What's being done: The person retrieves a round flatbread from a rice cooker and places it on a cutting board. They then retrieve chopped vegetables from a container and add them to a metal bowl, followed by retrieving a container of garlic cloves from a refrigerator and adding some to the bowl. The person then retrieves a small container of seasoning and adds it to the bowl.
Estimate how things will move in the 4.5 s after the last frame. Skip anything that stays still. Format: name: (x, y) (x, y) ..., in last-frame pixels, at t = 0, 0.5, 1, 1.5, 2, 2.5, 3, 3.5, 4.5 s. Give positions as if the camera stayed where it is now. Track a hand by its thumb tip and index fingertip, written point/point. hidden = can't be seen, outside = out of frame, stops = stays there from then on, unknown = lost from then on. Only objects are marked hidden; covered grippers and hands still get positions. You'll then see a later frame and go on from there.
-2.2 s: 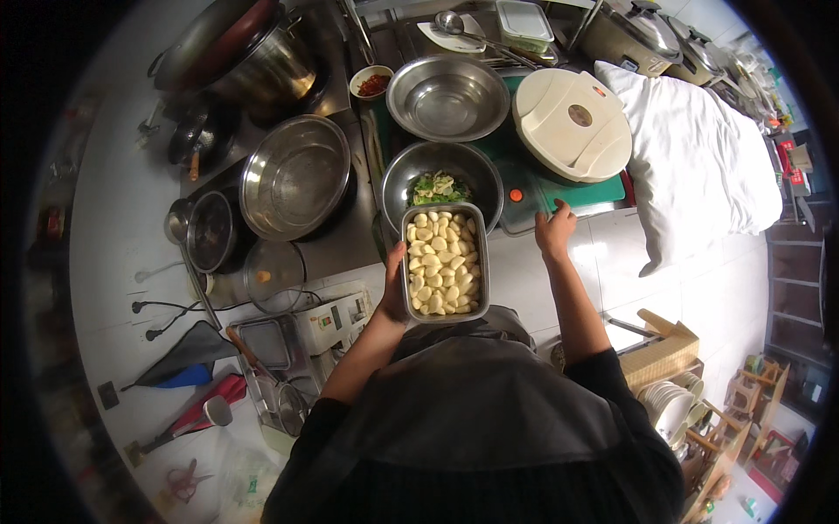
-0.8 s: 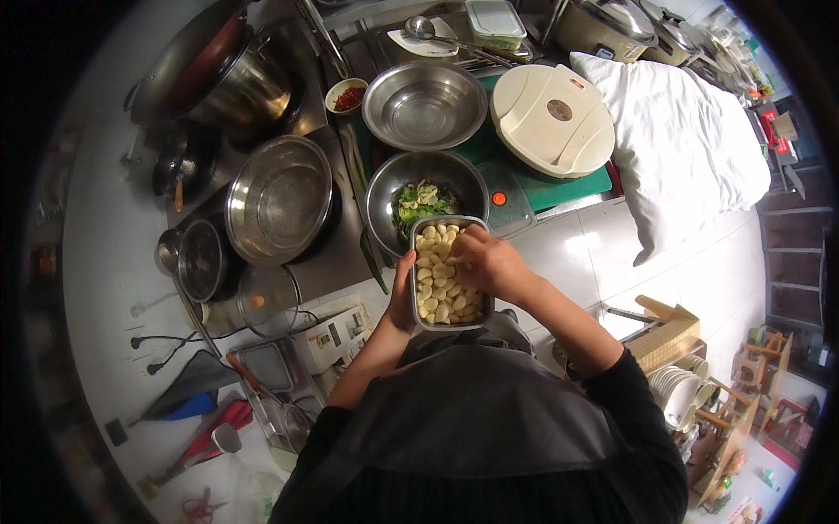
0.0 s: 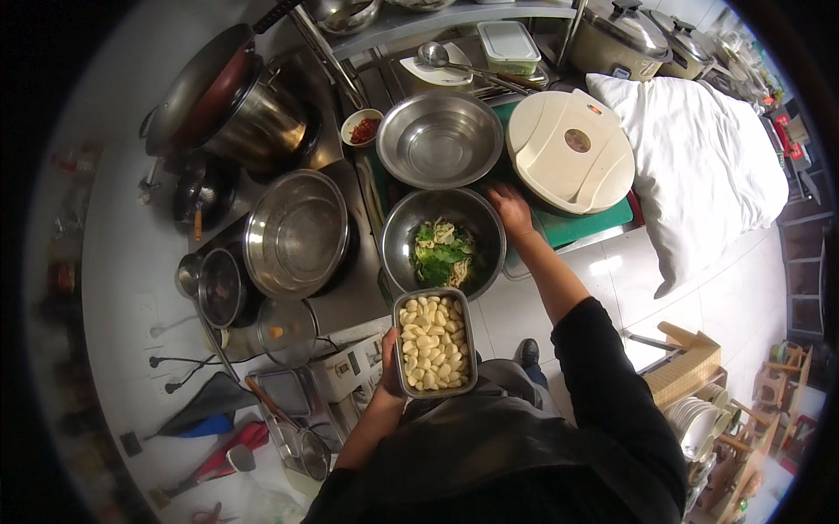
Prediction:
rectangular metal container of garlic: (434, 342) (452, 347) (543, 332) (575, 344) (589, 340) (606, 326) (519, 302) (465, 266) (444, 247)
clear lid with orange dot: (516, 249) (526, 241) (582, 327) (606, 344) (621, 332) (624, 319) (546, 299) (482, 264) hidden
few peeled garlic cloves: (483, 226) (487, 192) stops
steel refrigerator door: hidden hidden hidden (445, 280) (445, 280) (445, 280) (417, 370) (466, 349) (466, 349)
left hand: (393, 325)/(433, 311) (414, 330)/(453, 318) (515, 316)/(534, 311) (564, 335)/(567, 317) (589, 304)/(578, 305) (568, 298)/(549, 283) (492, 448)/(490, 439) (491, 388)/(491, 386) (446, 262)/(437, 236)
right hand: (490, 202)/(484, 188) (549, 258)/(546, 258) (590, 350)/(591, 337) (596, 365)/(599, 350) (602, 331)/(601, 332) (615, 326)/(612, 329) (533, 305)/(531, 295) (474, 258)/(473, 245) (485, 251)/(493, 243)

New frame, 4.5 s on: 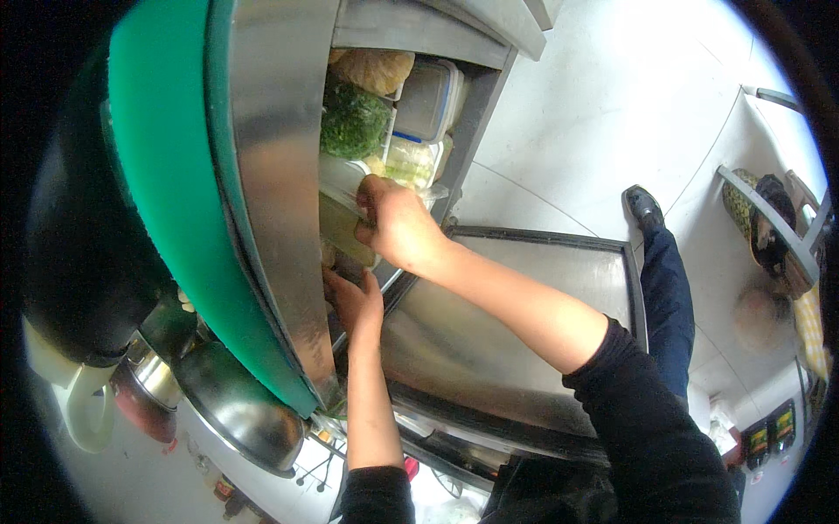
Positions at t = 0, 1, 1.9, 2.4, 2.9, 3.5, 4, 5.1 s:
steel refrigerator door: (505, 334) (518, 312) hidden hidden hidden hidden (427, 218) (427, 218)
empty steel basin: (143, 317) (143, 317) (143, 317) (147, 306) (175, 249) (141, 307) (87, 465) hidden
left hand: (365, 272)/(321, 259) (428, 328)/(390, 311) (349, 418)/(352, 403) (219, 342)/(224, 329) (200, 302)/(205, 299) (161, 363)/(163, 363) (134, 471)/(135, 466) unknown
right hand: (363, 232)/(367, 201) (528, 446)/(513, 421) (268, 436)/(255, 425) (175, 318)/(152, 281) (157, 181)/(148, 146) (122, 243)/(121, 224) unknown

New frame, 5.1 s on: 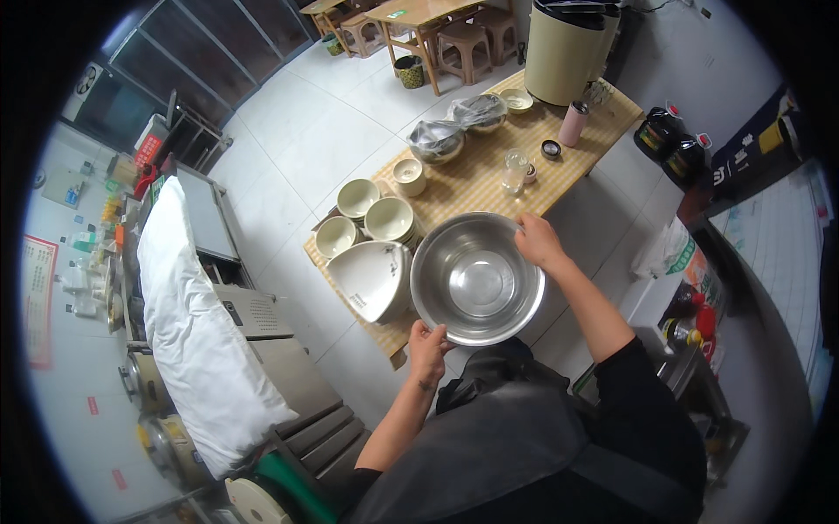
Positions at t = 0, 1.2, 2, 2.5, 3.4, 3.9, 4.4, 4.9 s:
empty steel basin: (477, 279) (480, 248) (485, 231) stops
pink thermos body: (573, 124) (573, 124) (573, 124) (568, 123) (581, 162) (565, 180) (574, 192) (570, 203)
pink thermos cap with deer emblem: (528, 172) (528, 172) (578, 122) (570, 113) (583, 149) (565, 166) (572, 190) (569, 203)
round silver bottle cap: (551, 149) (551, 149) (551, 149) (551, 149) (551, 149) (551, 149) (545, 158) (515, 144)
left hand: (443, 326)/(436, 323) (457, 287)/(452, 293) (574, 215)/(552, 209) (578, 133)/(553, 116) (591, 169)/(571, 157) (576, 187)/(553, 177) (583, 205)/(561, 186) (581, 213)/(557, 199)
right hand: (519, 231)/(518, 225) (531, 199)/(532, 192) (576, 133)/(576, 113) (577, 121)/(562, 106) (586, 160)/(579, 144) (569, 176)/(565, 158) (557, 164)/(539, 156) (525, 158)/(501, 134)

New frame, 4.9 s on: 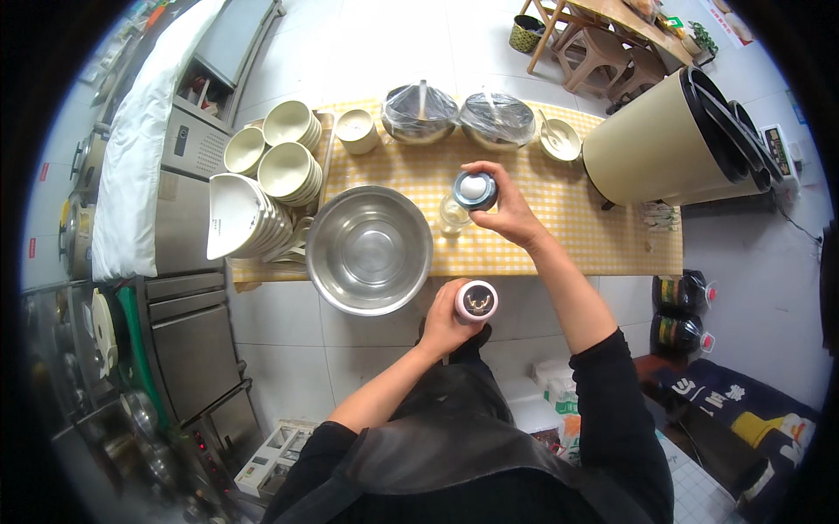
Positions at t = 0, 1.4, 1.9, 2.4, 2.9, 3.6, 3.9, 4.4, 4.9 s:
pink thermos body: (473, 304) (454, 306) (452, 307) (451, 304) (569, 310) (782, 235) (790, 207) (785, 189) (783, 188)
pink thermos cap with deer emblem: (477, 300) (455, 301) (454, 300) (444, 301) (581, 306) (793, 227) (800, 201) (793, 190) (792, 189)
clear glass bottle: (454, 216) (454, 216) (454, 216) (437, 214) (630, 277) (782, 243) (784, 208) (779, 189) (775, 189)
round silver bottle cap: (475, 190) (457, 204) (453, 207) (433, 204) (632, 267) (790, 241) (790, 204) (781, 185) (778, 188)
left hand: (482, 318)/(470, 283) (471, 317)/(453, 284) (470, 317)/(452, 285) (454, 319)/(433, 288) (560, 326)/(551, 296) (769, 237)/(769, 213) (782, 205)/(782, 187) (776, 192)/(775, 177) (773, 194)/(770, 177)
right hand: (473, 215)/(473, 166) (464, 212)/(475, 185) (441, 233)/(441, 180) (427, 232)/(437, 191) (615, 285)/(627, 252) (780, 237)/(785, 240) (782, 201)/(787, 204) (775, 184)/(778, 183) (764, 190)/(765, 183)

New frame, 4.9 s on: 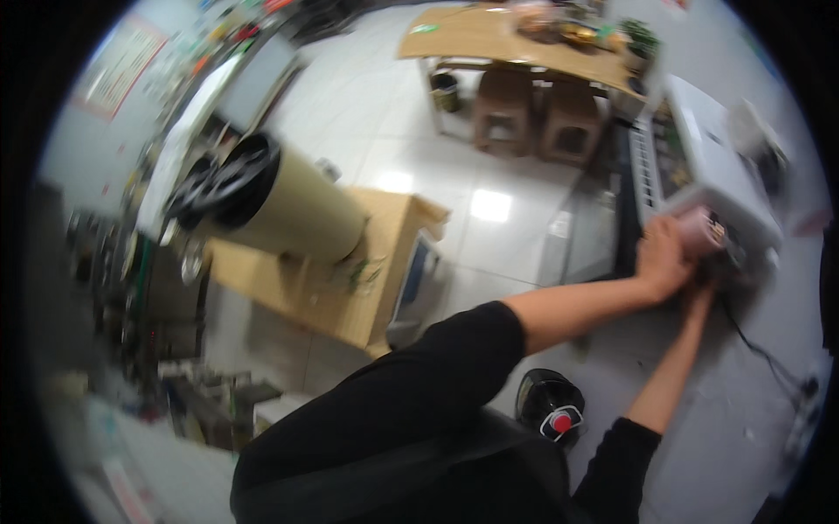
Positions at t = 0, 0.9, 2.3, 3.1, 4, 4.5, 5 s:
pink thermos body: (691, 236) (663, 244) stops
pink thermos cap with deer emblem: (711, 229) (693, 228) hidden hidden hidden hidden hidden
left hand: (684, 260)/(671, 219) (358, 354)/(355, 342) (244, 360)/(246, 359) (221, 354)/(223, 354) (223, 364)/(225, 363) (226, 366)/(228, 366) (229, 368)/(231, 368)
right hand: (691, 261)/(702, 248) (459, 313)/(461, 303) (258, 235)/(260, 234) (248, 235)/(250, 235) (241, 244)/(241, 244) (235, 216)/(236, 214) (245, 219)/(246, 207)

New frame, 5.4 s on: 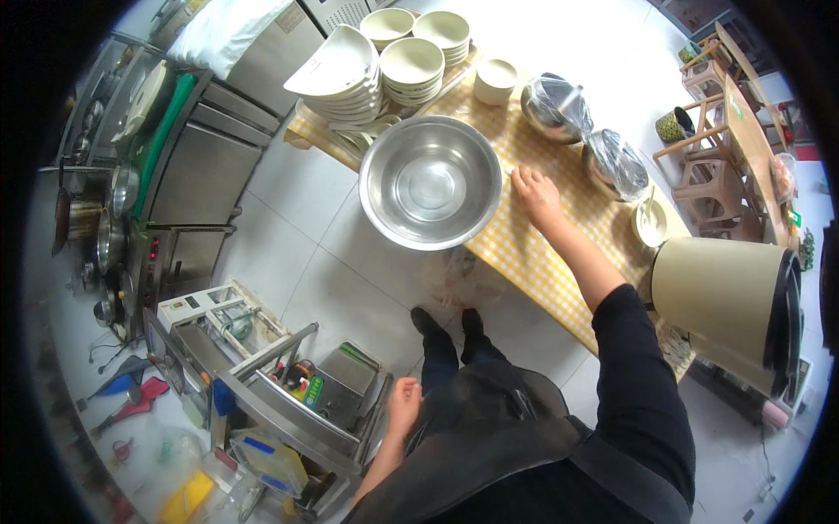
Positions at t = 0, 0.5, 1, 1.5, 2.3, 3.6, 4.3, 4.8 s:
blue cleaning cloth: (223, 397) (223, 397) (223, 397) (223, 397) (223, 397) (570, 279) (549, 253) (554, 129)
plastic-covered steel bowl: (556, 107) (556, 107) (556, 107) (556, 107) (556, 107) (556, 107) (556, 109) (582, 64)
small scrap of litter: (513, 172) (543, 232) (515, 205) hidden hidden hidden hidden hidden
left hand: (416, 386)/(415, 382) (421, 383)/(419, 379) (423, 386)/(421, 382) (411, 375)/(409, 372) (267, 376)/(258, 374) (549, 139)/(536, 148) (543, 112)/(528, 117) (554, 67)/(554, 79)
right hand: (522, 188)/(518, 170) (549, 230)/(547, 226) (519, 205)/(521, 204) (529, 259)/(534, 259) (368, 228)/(372, 220) (577, 280)/(578, 256) (549, 262)/(561, 242) (550, 139)/(563, 119)

